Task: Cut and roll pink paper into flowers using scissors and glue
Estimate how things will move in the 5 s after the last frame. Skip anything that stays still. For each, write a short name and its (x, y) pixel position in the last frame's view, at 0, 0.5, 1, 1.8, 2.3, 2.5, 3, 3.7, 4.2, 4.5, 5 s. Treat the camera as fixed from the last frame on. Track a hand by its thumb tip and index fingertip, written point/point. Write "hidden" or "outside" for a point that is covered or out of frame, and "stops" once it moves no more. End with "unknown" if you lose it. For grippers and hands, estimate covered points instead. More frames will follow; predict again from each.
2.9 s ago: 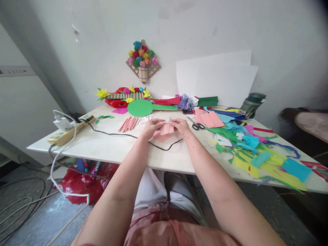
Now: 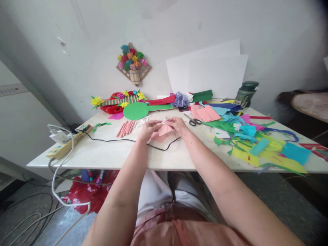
pink paper square: (165, 129) (164, 128) (164, 129) (163, 128) (164, 129) (164, 130) (164, 130) (165, 130) (165, 130) (165, 131) (163, 122)
thin white stick: (164, 122) (165, 122) (163, 123) (163, 122) (164, 122) (164, 122) (164, 122) (165, 123) (165, 122) (164, 123) (156, 119)
left hand: (162, 126)/(161, 122) (162, 125)/(162, 124) (162, 124)/(162, 124) (161, 124)/(161, 122) (161, 125)/(161, 122) (161, 125)/(162, 122) (161, 125)/(162, 123) (162, 126)/(162, 123) (162, 124)/(162, 123) (162, 124)/(162, 125) (159, 119)/(157, 122)

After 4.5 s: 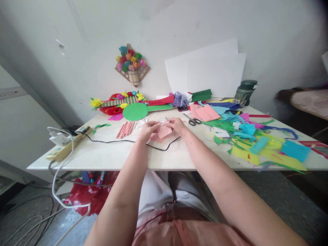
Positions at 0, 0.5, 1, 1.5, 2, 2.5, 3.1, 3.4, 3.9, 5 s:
pink paper square: (165, 131) (162, 122) (164, 125) (163, 127) (162, 125) (163, 125) (164, 135) stops
thin white stick: (163, 124) (156, 119) (148, 115) (151, 122) (156, 118) (156, 118) (151, 117) (154, 122) (158, 123) (158, 123)
left hand: (162, 125)/(162, 125) (159, 119)/(156, 123) (151, 116)/(151, 119) (159, 123)/(158, 125) (156, 121)/(156, 123) (157, 122)/(156, 123) (156, 119)/(154, 119) (161, 123)/(160, 125) (163, 122)/(160, 127) (160, 122)/(159, 126)
right hand: (163, 124)/(165, 124) (163, 122)/(168, 125) (166, 120)/(168, 122) (165, 120)/(167, 124) (171, 115)/(171, 119) (169, 118)/(166, 113) (166, 126)/(161, 117) (165, 128)/(159, 118) (165, 129)/(158, 121) (165, 131)/(158, 122)

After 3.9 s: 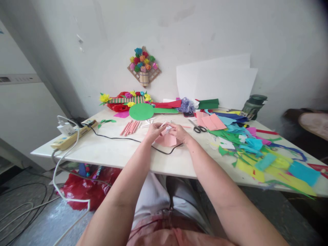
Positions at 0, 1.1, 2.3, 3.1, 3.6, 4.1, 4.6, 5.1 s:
pink paper square: (170, 140) (169, 141) (169, 133) (169, 129) (169, 128) (171, 130) stops
left hand: (169, 125)/(166, 130) (166, 125)/(164, 128) (168, 127)/(165, 128) (168, 129)/(166, 122) (167, 127)/(161, 126) (169, 130)/(166, 126) stops
right hand: (170, 133)/(164, 123) (170, 134)/(163, 124) (168, 126)/(169, 126) (173, 122)/(174, 123) (174, 120)/(175, 121) (172, 124)/(172, 123) stops

